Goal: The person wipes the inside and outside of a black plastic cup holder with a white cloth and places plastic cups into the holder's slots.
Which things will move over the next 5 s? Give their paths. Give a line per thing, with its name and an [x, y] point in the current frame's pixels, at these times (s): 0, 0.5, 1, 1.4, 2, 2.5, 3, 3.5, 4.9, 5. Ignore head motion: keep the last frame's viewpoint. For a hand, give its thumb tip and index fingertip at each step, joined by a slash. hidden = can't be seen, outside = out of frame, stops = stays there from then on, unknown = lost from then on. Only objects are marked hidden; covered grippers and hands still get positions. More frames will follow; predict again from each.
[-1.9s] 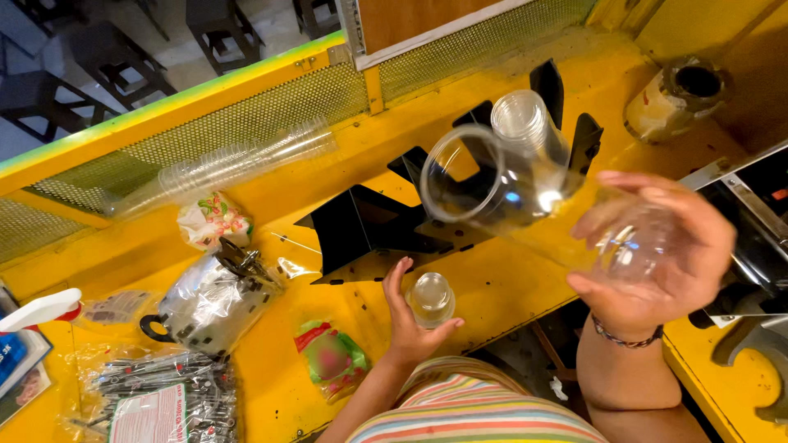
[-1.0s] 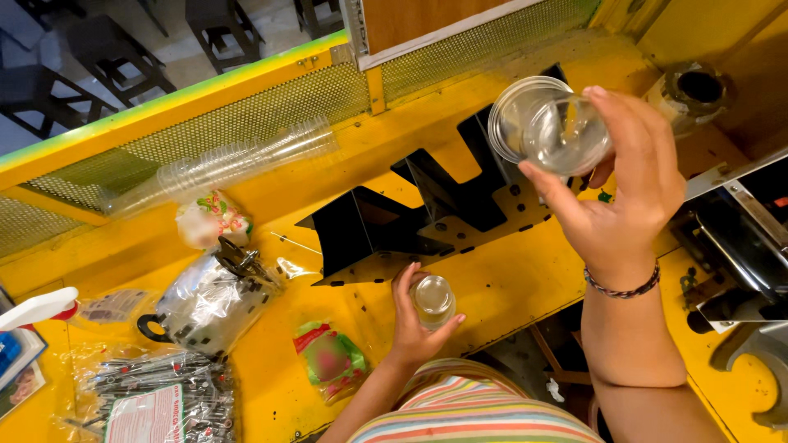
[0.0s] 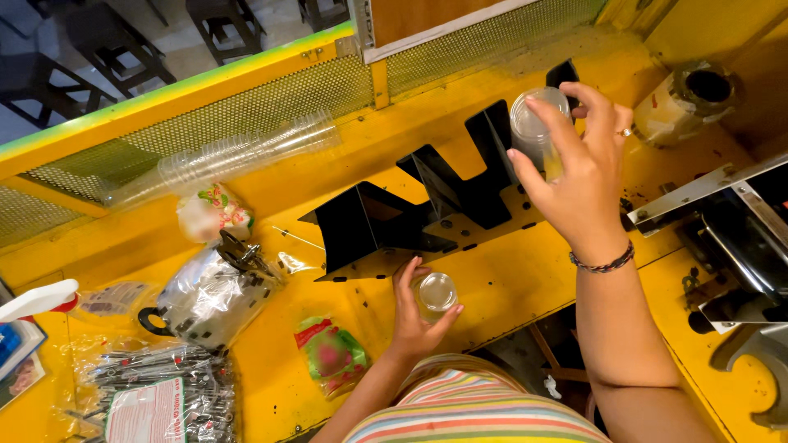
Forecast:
clear plastic cup: hidden hidden [434, 293] [433, 293] [442, 285] [451, 274] [455, 269] [460, 265] [590, 139] [577, 138]
stack of clear plastic cups: [436, 297] [433, 296] [432, 297] [432, 296] [429, 296] [432, 295] [433, 296] [438, 291] [444, 283] [444, 283]
right hand: [517, 156]/[531, 112] [476, 268]/[480, 234] [442, 318]/[429, 273] [434, 318]/[428, 272] [444, 308]/[446, 253] [454, 287]/[468, 235] [459, 275]/[475, 225] [459, 268]/[477, 220] [568, 191]/[675, 126] [548, 182]/[645, 125]

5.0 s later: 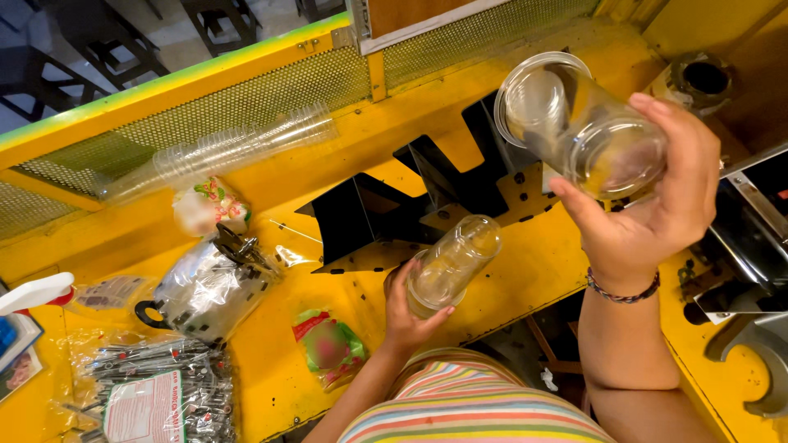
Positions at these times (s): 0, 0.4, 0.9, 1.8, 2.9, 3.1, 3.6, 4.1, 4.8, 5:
clear plastic cup: [581, 127] [552, 104] [540, 105] [538, 112] [538, 112] [538, 112] [538, 112] hidden hidden hidden
clear plastic cup: [457, 258] [455, 259] [456, 262] [456, 260] [501, 226] [549, 209] [614, 135] [559, 122] [540, 108] [541, 112]
right hand: [550, 172]/[648, 114] [531, 139]/[610, 62] [528, 134]/[548, 87] [496, 231]/[505, 182] [518, 246]/[542, 176] [599, 249]/[641, 159] [575, 197]/[702, 132] [531, 155]/[607, 93] [526, 143]/[559, 86] [523, 150]/[562, 90]

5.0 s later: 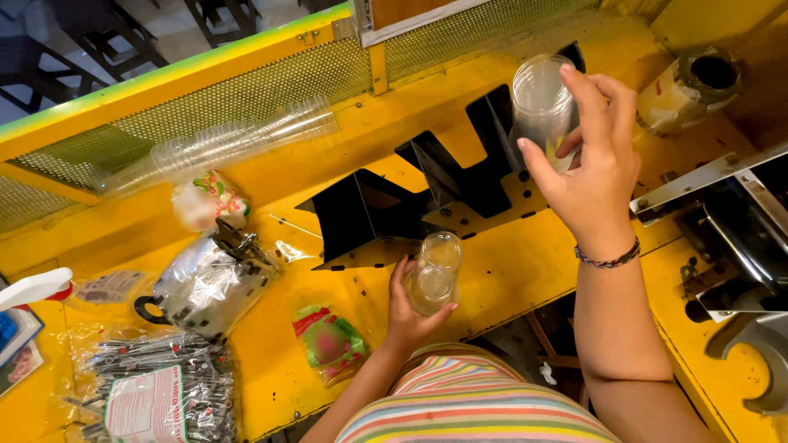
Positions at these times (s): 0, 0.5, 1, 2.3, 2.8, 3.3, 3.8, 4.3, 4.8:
clear plastic cup: [435, 269] [434, 268] [432, 267] [619, 127] [567, 90] [549, 75] [538, 98] stops
right hand: [525, 143]/[565, 81] [530, 174]/[573, 117] [443, 291]/[449, 240] [580, 175]/[710, 106] [536, 133]/[633, 68] [533, 112]/[578, 43] [522, 139]/[553, 77] [533, 164]/[586, 105] [457, 281]/[456, 244]

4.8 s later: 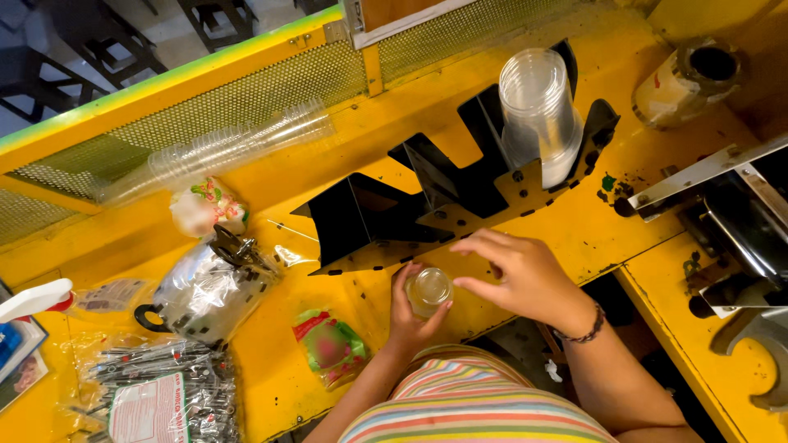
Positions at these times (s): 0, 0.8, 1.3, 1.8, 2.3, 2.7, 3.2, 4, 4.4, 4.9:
clear plastic cup: hidden [438, 273] [450, 266] [602, 195] [575, 102] [546, 77] [542, 90] [541, 98] stops
left hand: [447, 303]/[409, 265] [448, 305]/[403, 266] [459, 316]/[397, 263] [454, 312]/[396, 261] [454, 312]/[403, 262] [450, 306]/[407, 263] stops
right hand: [459, 283]/[458, 246] [439, 293]/[441, 247] [466, 273]/[471, 220] [619, 245]/[737, 163] [550, 164]/[669, 84] [529, 118]/[611, 33] [530, 131]/[563, 59] [493, 265]/[496, 251] [431, 318]/[421, 274] [429, 304]/[420, 259]

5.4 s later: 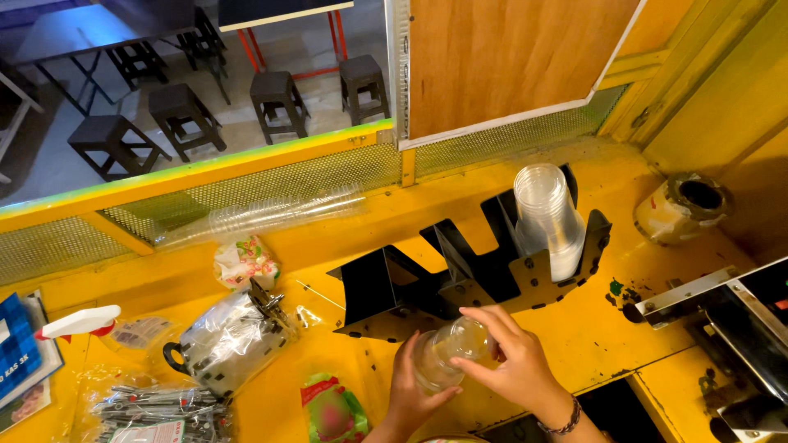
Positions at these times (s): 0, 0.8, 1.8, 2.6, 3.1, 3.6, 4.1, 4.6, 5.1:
clear plastic cup: [453, 352] [463, 346] [491, 332] [598, 218] [555, 193] [541, 200] [543, 207] stops
left hand: [460, 390]/[415, 333] [465, 387]/[420, 332] [453, 399]/[413, 337] stops
right hand: [455, 361]/[464, 309] [463, 348]/[476, 301] [525, 339]/[527, 279] [575, 256]/[632, 229] [527, 215]/[570, 170] [525, 226]/[531, 183] [523, 274]/[551, 226] [446, 394]/[441, 323] [449, 381]/[451, 322]

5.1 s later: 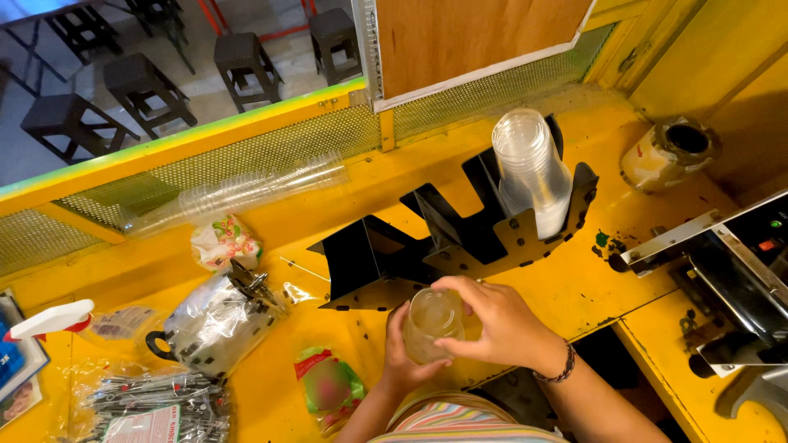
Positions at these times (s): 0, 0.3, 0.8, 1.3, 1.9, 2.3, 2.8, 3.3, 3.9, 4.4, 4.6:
clear plastic cup: [435, 324] [448, 297] [511, 247] [622, 171] [544, 147] [530, 147] stops
stack of clear plastic cups: [426, 338] [422, 337] [420, 343] [420, 342] [421, 342] [421, 342] [421, 342] [422, 343] [434, 327] [432, 331] [444, 322]
left hand: [451, 361]/[406, 303] [447, 353]/[407, 303] [443, 349]/[409, 304] [442, 349]/[409, 305] [443, 347]/[412, 307] [443, 347]/[414, 307] [446, 352]/[418, 309] [447, 349]/[417, 307] [454, 347]/[395, 309] [445, 397]/[360, 325] [440, 397]/[354, 321]
right hand: [440, 344]/[438, 286] [464, 308]/[469, 256] [584, 286]/[612, 219] [630, 246]/[757, 198] [520, 178]/[573, 132] [521, 171]/[524, 143] [540, 210]/[554, 178] [545, 247]/[565, 219] [461, 347]/[445, 286] [449, 356]/[427, 300] [460, 350]/[455, 283]

